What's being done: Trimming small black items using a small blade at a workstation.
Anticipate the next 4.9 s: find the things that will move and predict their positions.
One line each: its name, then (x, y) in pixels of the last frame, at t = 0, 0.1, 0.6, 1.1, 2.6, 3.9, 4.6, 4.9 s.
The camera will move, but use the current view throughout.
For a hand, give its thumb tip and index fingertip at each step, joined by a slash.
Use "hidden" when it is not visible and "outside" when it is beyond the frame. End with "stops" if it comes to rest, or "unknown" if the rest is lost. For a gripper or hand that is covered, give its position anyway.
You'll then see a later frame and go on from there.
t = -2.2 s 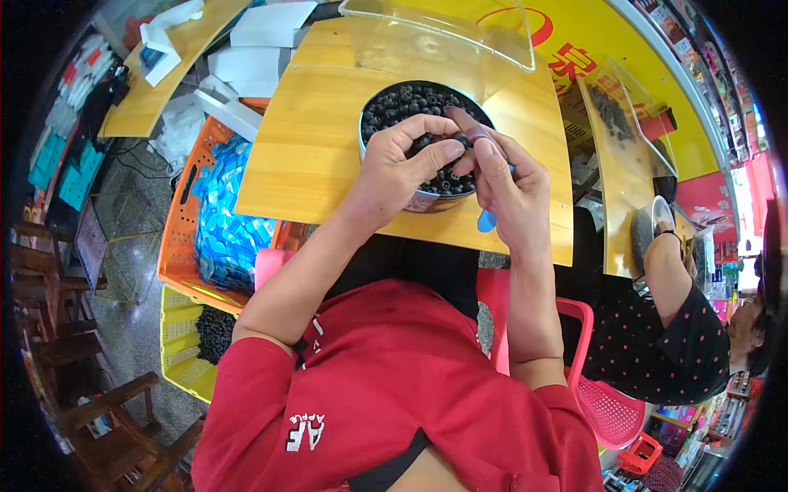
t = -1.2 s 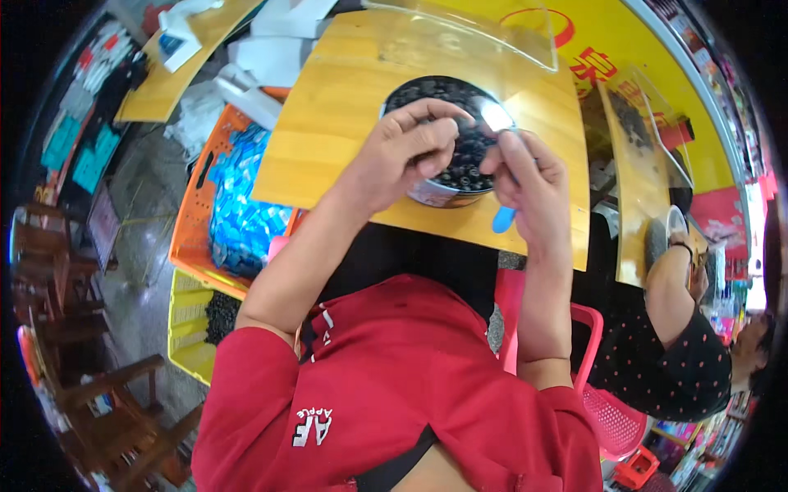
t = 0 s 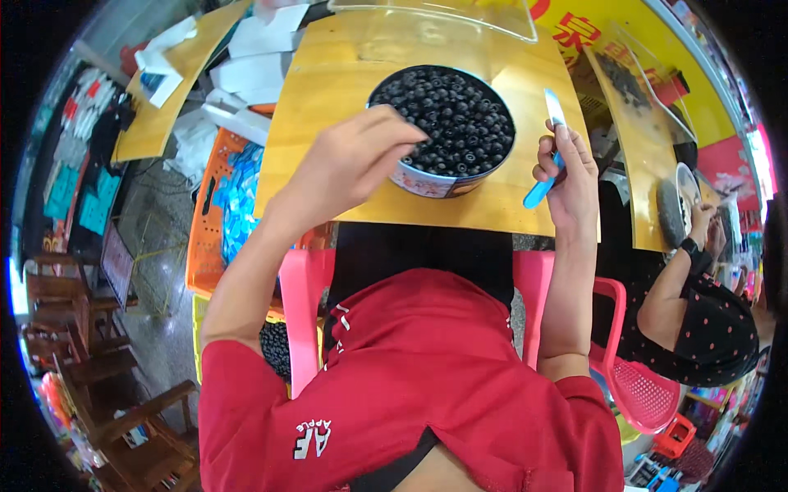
small knife with blue handle: (558, 148) (559, 155) (542, 155) (503, 127) (505, 133) (507, 139) (507, 133) (507, 131)
left hand: (405, 149)/(415, 137) (454, 140)/(465, 130) (464, 147)/(467, 135) (458, 130)/(465, 116) (463, 127)/(469, 118) (448, 140)/(452, 125) (438, 148)/(439, 139) (436, 149)/(437, 139)
right hand: (563, 131)/(549, 124) (566, 138)/(552, 131) (547, 139)/(531, 135) (495, 115)/(482, 115) (496, 120)/(482, 112) (492, 123)/(482, 120) stops

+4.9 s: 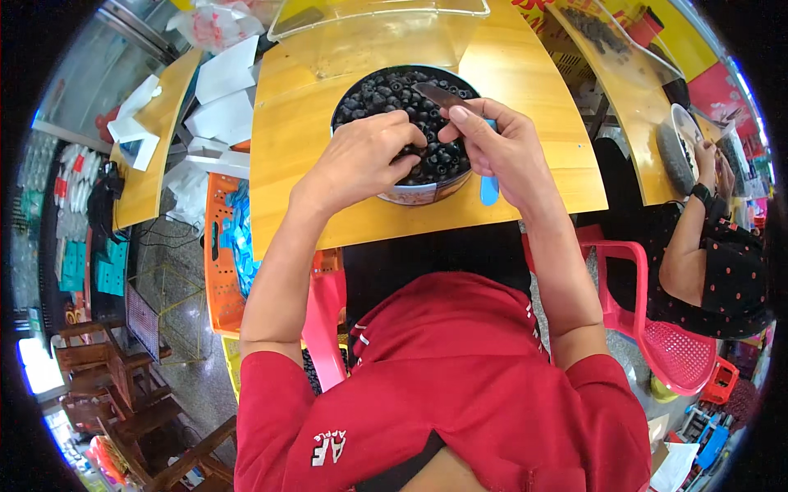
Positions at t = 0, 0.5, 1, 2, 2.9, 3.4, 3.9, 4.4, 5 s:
small knife with blue handle: (480, 119) (476, 118) (476, 115) (469, 102) (466, 97) (466, 89) (475, 93) (468, 93) (515, 92)
small black rubber cap: hidden (434, 115) (433, 114) (437, 90) (435, 93) (422, 87) (434, 96) (431, 99) hidden
left hand: (413, 155)/(411, 144) (425, 132)/(426, 118) (437, 127)/(435, 102) (437, 105)/(431, 86) (432, 107)/(430, 85) (422, 94)/(425, 85) (432, 97)/(433, 91) (426, 102)/(426, 92) (409, 122)/(411, 115)
right hand: (459, 112)/(447, 114) (458, 104)/(445, 107) (454, 108)/(445, 101) (457, 85)/(447, 84) (451, 87)/(446, 91) (454, 78)/(439, 75) (459, 86)/(442, 86) (454, 86)/(437, 91) (509, 77)/(488, 81)

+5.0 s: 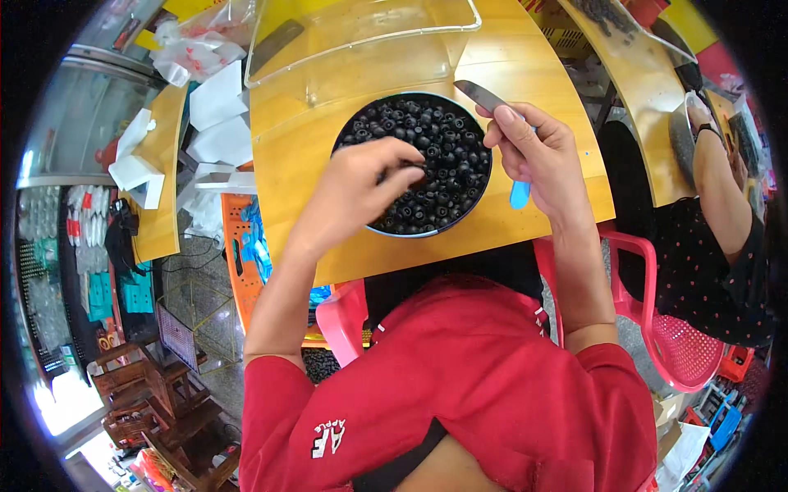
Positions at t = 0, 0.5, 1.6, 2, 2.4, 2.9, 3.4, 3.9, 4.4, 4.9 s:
small knife with blue handle: (513, 124) (479, 132) (453, 134) (456, 131) (454, 136) (458, 133) (459, 135) (456, 140) (460, 132) (486, 123)
small black rubber cap: (419, 166) (434, 143) (417, 141) (419, 141) (408, 140) (412, 142) (408, 141) (413, 143) hidden hidden
left hand: (405, 163)/(406, 153) (437, 162)/(436, 137) (416, 155)/(411, 139) (418, 155)/(414, 136) (405, 143)/(411, 133) (408, 153)/(408, 146) (405, 147)/(408, 137) (412, 155)/(406, 142) (393, 152)/(396, 148) (409, 181)/(404, 170)
right hand: (506, 110)/(484, 111) (460, 118)/(441, 120) (430, 133)/(422, 127) (434, 131)/(425, 123) (432, 137)/(418, 117) (437, 133)/(418, 123) (439, 134)/(420, 123) (440, 134)/(423, 121) (446, 127)/(426, 132) (480, 109)/(457, 117)

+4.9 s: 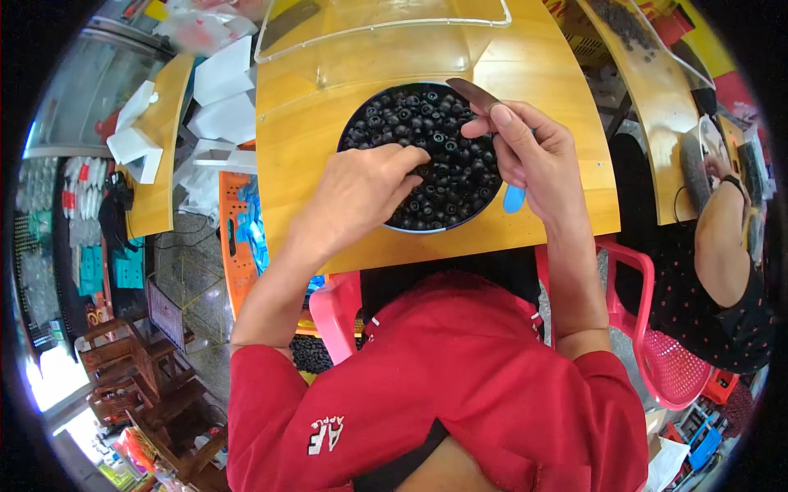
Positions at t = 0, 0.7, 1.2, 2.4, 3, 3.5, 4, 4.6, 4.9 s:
small knife with blue handle: (507, 123) (482, 136) (479, 131) (469, 116) (528, 113) (524, 122) (515, 126) (479, 130) (486, 127)
small black rubber cap: hidden (438, 138) (429, 133) (427, 126) hidden hidden hidden hidden hidden
left hand: (420, 174)/(416, 163) (434, 143)/(438, 128) (433, 144)/(431, 122) (416, 133)/(423, 118) (361, 112)/(371, 124) (393, 178)/(395, 166) (409, 166)/(399, 158) (414, 132)/(425, 123) (429, 144)/(433, 122)
right hand: (503, 109)/(478, 113) (462, 128)/(446, 125) (453, 130)/(442, 119) (450, 113)/(432, 107) (527, 96)/(501, 92) (523, 105)/(499, 100) (514, 110)/(491, 107) (452, 125)/(440, 115) (458, 120)/(446, 111)

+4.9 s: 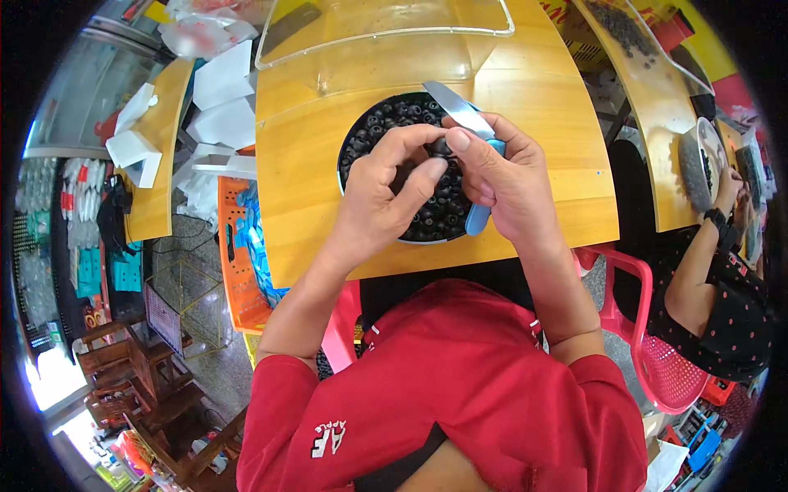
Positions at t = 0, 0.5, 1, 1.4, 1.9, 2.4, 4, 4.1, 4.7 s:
left hand: (432, 156)/(436, 133) (438, 160)/(443, 143) (424, 157)/(438, 137) (426, 151)/(438, 138) (425, 150)/(430, 133) (425, 146)/(428, 131) (404, 176)/(414, 157) (406, 172)/(416, 152) (429, 162)/(433, 143)

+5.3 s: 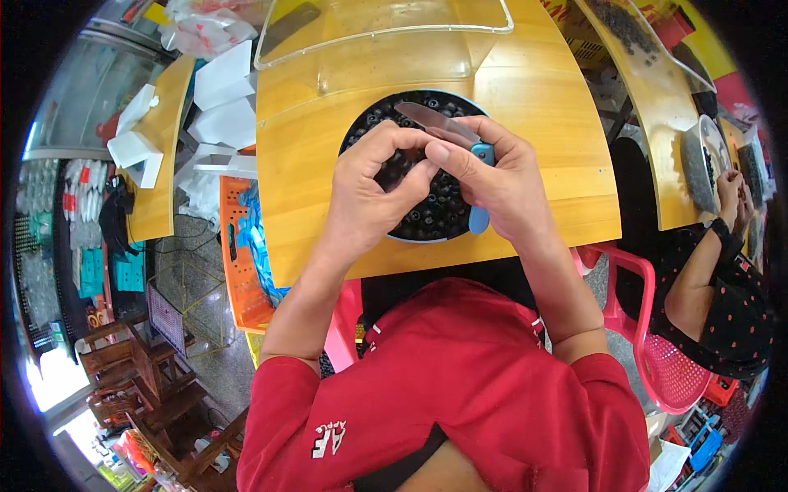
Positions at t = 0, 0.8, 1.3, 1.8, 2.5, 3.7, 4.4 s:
small knife with blue handle: (473, 144) (481, 141) (477, 138) (469, 147) (466, 140) (495, 131) (512, 145)
left hand: (432, 163)/(432, 145) (429, 161)/(427, 143) (424, 156)/(425, 137) (416, 142)/(420, 131) (408, 145)/(409, 125) (256, 334)/(257, 335) (421, 203)/(420, 191)
right hand: (438, 143)/(438, 130) (444, 145)/(445, 127) (448, 143)/(444, 128) (460, 143)/(441, 118) (462, 132)/(433, 124) (495, 103)/(466, 100) (514, 125)/(487, 118)

